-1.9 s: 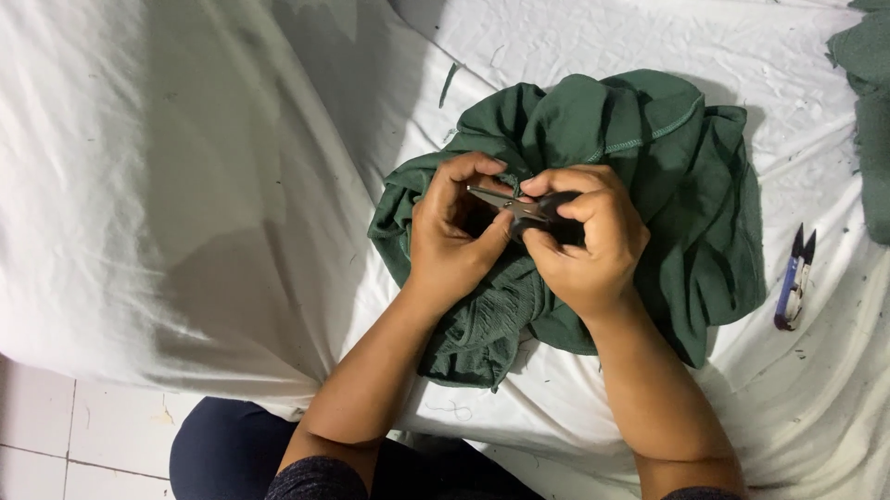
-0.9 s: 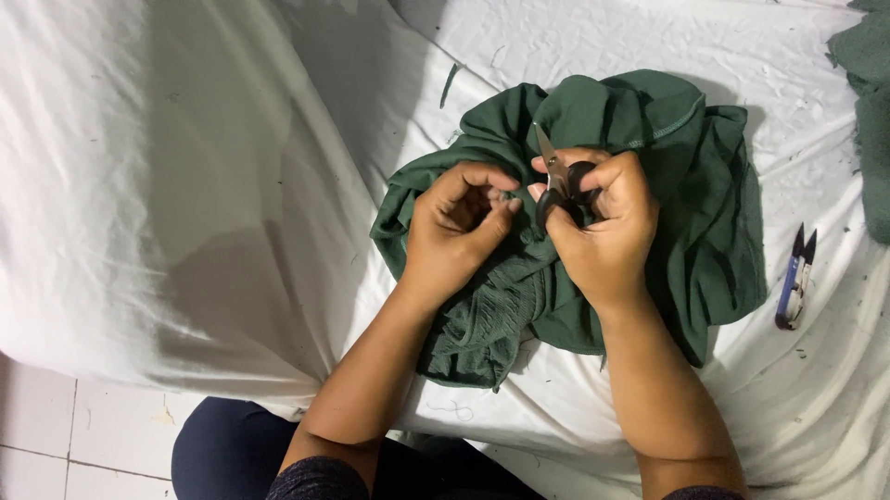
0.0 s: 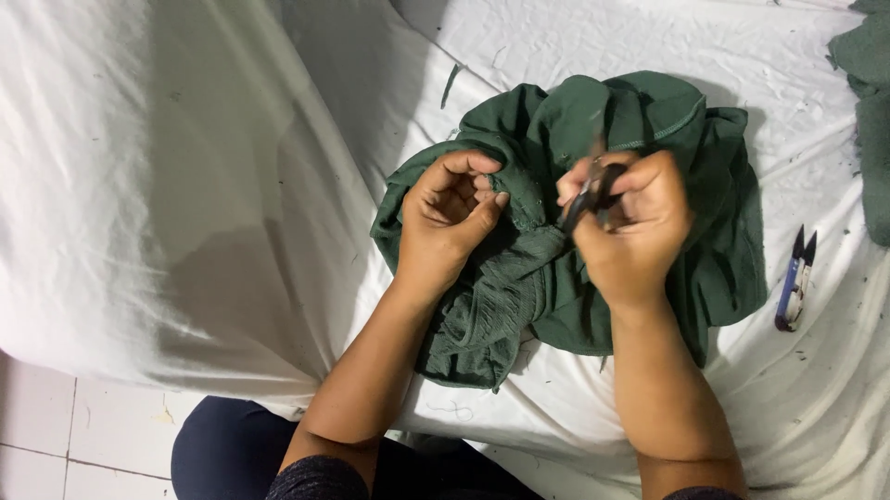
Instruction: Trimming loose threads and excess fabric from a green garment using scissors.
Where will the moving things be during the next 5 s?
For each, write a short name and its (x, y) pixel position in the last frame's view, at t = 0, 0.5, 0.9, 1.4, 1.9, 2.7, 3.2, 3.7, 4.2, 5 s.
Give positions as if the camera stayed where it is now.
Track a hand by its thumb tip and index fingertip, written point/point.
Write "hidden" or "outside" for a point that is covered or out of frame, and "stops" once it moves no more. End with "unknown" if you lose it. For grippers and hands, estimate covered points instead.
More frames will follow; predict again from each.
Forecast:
black-handled scissors: (592, 181) (569, 206) (520, 220) (591, 187) (560, 187) (545, 203) (548, 193) (553, 182) (542, 187) (568, 185)
left hand: (504, 197)/(494, 168) (507, 197)/(494, 166) (511, 200)/(495, 165) (508, 197)/(493, 165) (503, 189)/(503, 172) (503, 187)/(504, 165) (518, 191)/(505, 155) (476, 169)/(483, 158) (484, 172)/(489, 159) (496, 182)/(497, 166)
right hand: (560, 186)/(613, 197) (568, 196)/(595, 220) (536, 191)/(553, 229) (574, 179)/(611, 206) (536, 189)/(576, 205) (527, 200)/(574, 211) (531, 197)/(574, 201) (534, 193)/(577, 194) (531, 195)/(570, 203) (549, 213)/(595, 195)

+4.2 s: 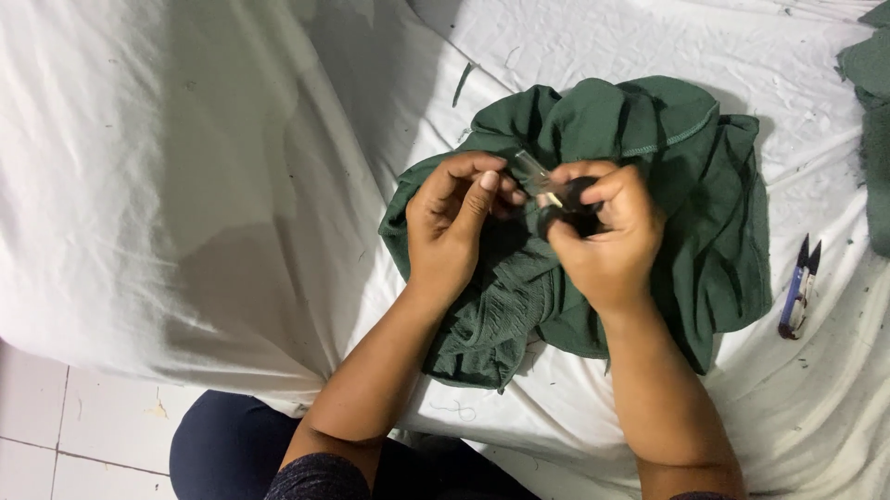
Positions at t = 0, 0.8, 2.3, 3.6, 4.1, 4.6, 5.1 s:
black-handled scissors: (552, 190) (578, 188) (541, 225) (544, 226) (540, 225) (540, 222) (574, 201)
left hand: (495, 173)/(501, 160) (508, 184)/(509, 168) (484, 177)/(478, 166) (481, 170)/(479, 159) (481, 170)/(476, 158) (483, 168)/(475, 159) (522, 192)/(518, 168)
right hand: (541, 198)/(580, 207) (558, 216)/(605, 199) (540, 261)/(583, 229) (548, 255)/(562, 253) (538, 260)/(557, 258) (538, 253)/(559, 252) (522, 223)/(572, 200)

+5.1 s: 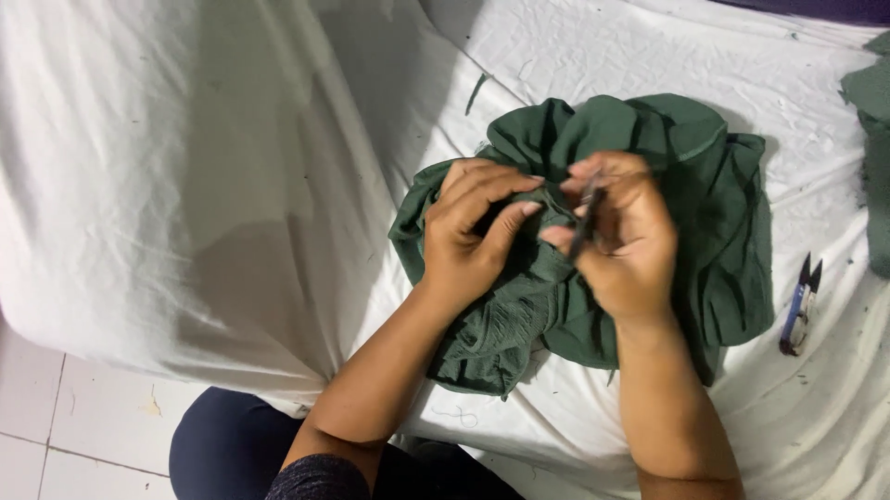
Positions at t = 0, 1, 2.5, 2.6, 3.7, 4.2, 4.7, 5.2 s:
green garment: (578, 242) (605, 254) (600, 234) (603, 233) (600, 234) (594, 230) (581, 224) (604, 231)
black-handled scissors: (588, 211) (637, 179) (560, 229) (562, 226) (590, 191) (601, 169) (523, 221) (770, 137)
left hand: (538, 200)/(536, 177) (560, 191)/(560, 189) (516, 138)/(523, 141) (519, 139)/(526, 142) (483, 117)/(486, 120) (310, 72)/(324, 72) (359, 79)/(373, 85) (382, 64)/(386, 80)
right hand: (536, 231)/(586, 210) (582, 206)/(629, 202) (568, 245)/(539, 277) (571, 240)/(539, 273) (572, 219)/(567, 229) (582, 203)/(587, 202) (519, 249)/(531, 240) (723, 154)/(730, 159)

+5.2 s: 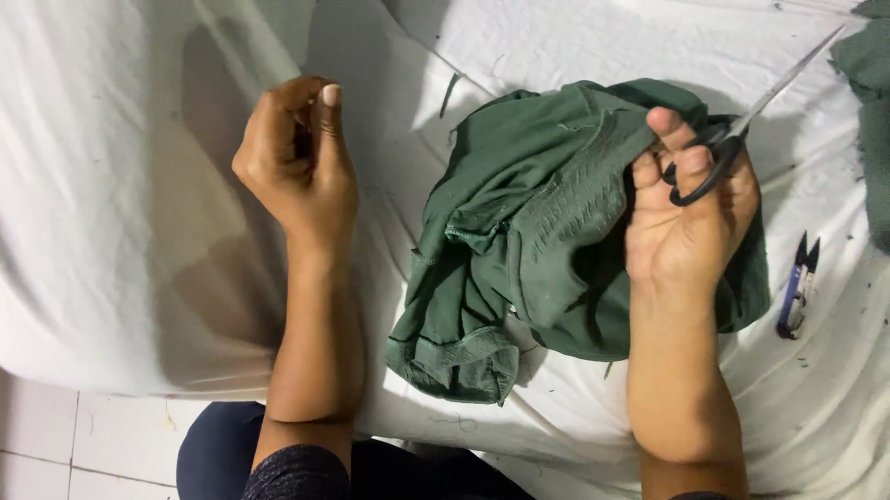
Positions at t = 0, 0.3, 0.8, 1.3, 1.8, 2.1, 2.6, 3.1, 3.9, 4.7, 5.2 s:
green garment: (577, 233) (583, 232) (593, 230) (579, 224) (552, 232) (548, 234) (556, 233) (559, 231) (595, 254) (610, 248) (585, 237)
black-handled scissors: (737, 128) (736, 126) (733, 125) (712, 169) (497, 250) (492, 256) (506, 243) (570, 195) (624, 170) (624, 154) (622, 147)
left hand: (324, 87)/(333, 102) (423, 124)/(411, 102) (495, 201)/(516, 176) (461, 170)/(459, 176) (432, 148)/(430, 162) (427, 149)/(430, 160) (447, 165)/(449, 175) (419, 158)/(423, 166) (495, 209)/(482, 154) (552, 199)/(539, 140) (510, 159)/(493, 132)
right hand: (689, 149)/(699, 152) (692, 148)/(702, 145) (691, 147)/(703, 141) (669, 174)/(685, 182) (526, 288)/(507, 312) (517, 282)/(498, 319) (530, 254)/(506, 303) (565, 234)/(534, 242) (577, 198)/(588, 191) (567, 181)/(606, 172) (565, 160)/(601, 164)

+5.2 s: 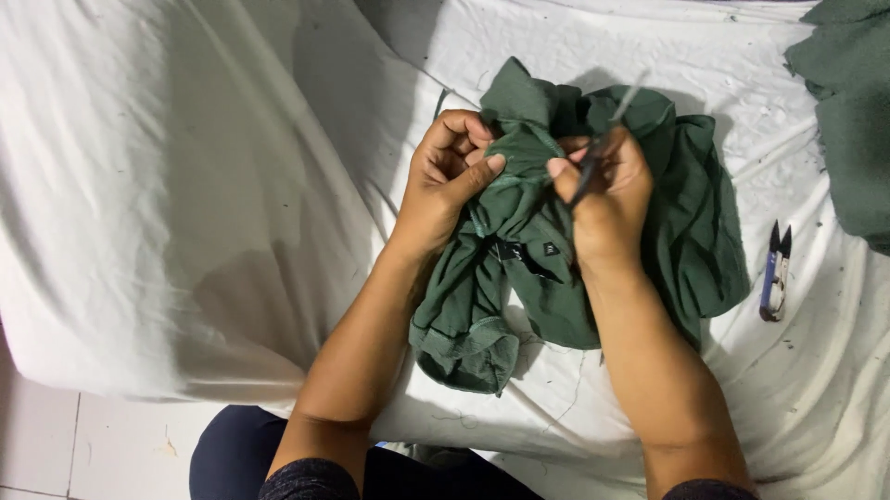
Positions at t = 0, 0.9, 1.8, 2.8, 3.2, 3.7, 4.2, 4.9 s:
green garment: (573, 225) (536, 231) (537, 235) (544, 232) (552, 234) (557, 233) (558, 234) (550, 233)
black-handled scissors: (601, 143) (539, 110) (525, 163) (569, 139) (565, 125) (571, 119) (554, 133) (521, 148)
left hand: (501, 157)/(484, 134) (456, 140)/(453, 133) (473, 165)/(475, 153) (452, 143)/(459, 161) (495, 188)/(483, 110) (507, 199)/(521, 140) (503, 182)/(484, 150) (485, 158)/(476, 140)
right hand: (551, 158)/(584, 159) (492, 133)/(528, 130) (486, 168)/(522, 164) (525, 150)/(566, 157) (522, 146)/(548, 144) (537, 140)/(571, 146) (516, 152)/(545, 152) (503, 164)/(545, 166)

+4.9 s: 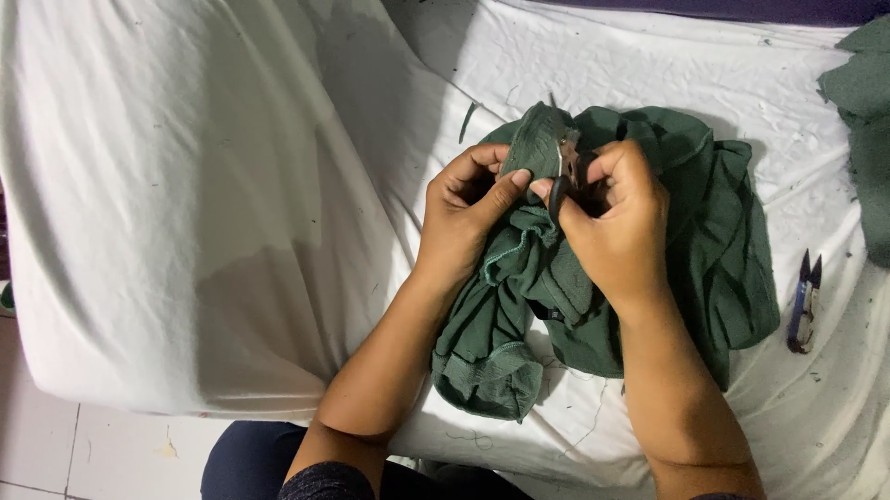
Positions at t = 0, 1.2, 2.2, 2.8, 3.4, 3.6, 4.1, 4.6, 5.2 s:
black-handled scissors: (566, 164) (544, 185) (562, 179) (555, 187) (601, 187) (617, 187) (558, 210) (612, 203) (629, 197)
left hand: (532, 174)/(522, 154) (504, 167)/(504, 140) (502, 167)/(503, 139) (499, 165)/(507, 140) (549, 200)/(563, 183) (550, 201)/(561, 185) (551, 204)/(557, 178) (541, 192)/(545, 168) (535, 186)/(538, 166)
right hand: (546, 179)/(591, 183) (550, 220)/(602, 192) (558, 205)/(609, 206) (539, 219)/(600, 209) (579, 187)/(626, 202) (587, 185)/(638, 198) (582, 178)/(594, 223) (581, 176)/(624, 201) (609, 175)/(643, 204)

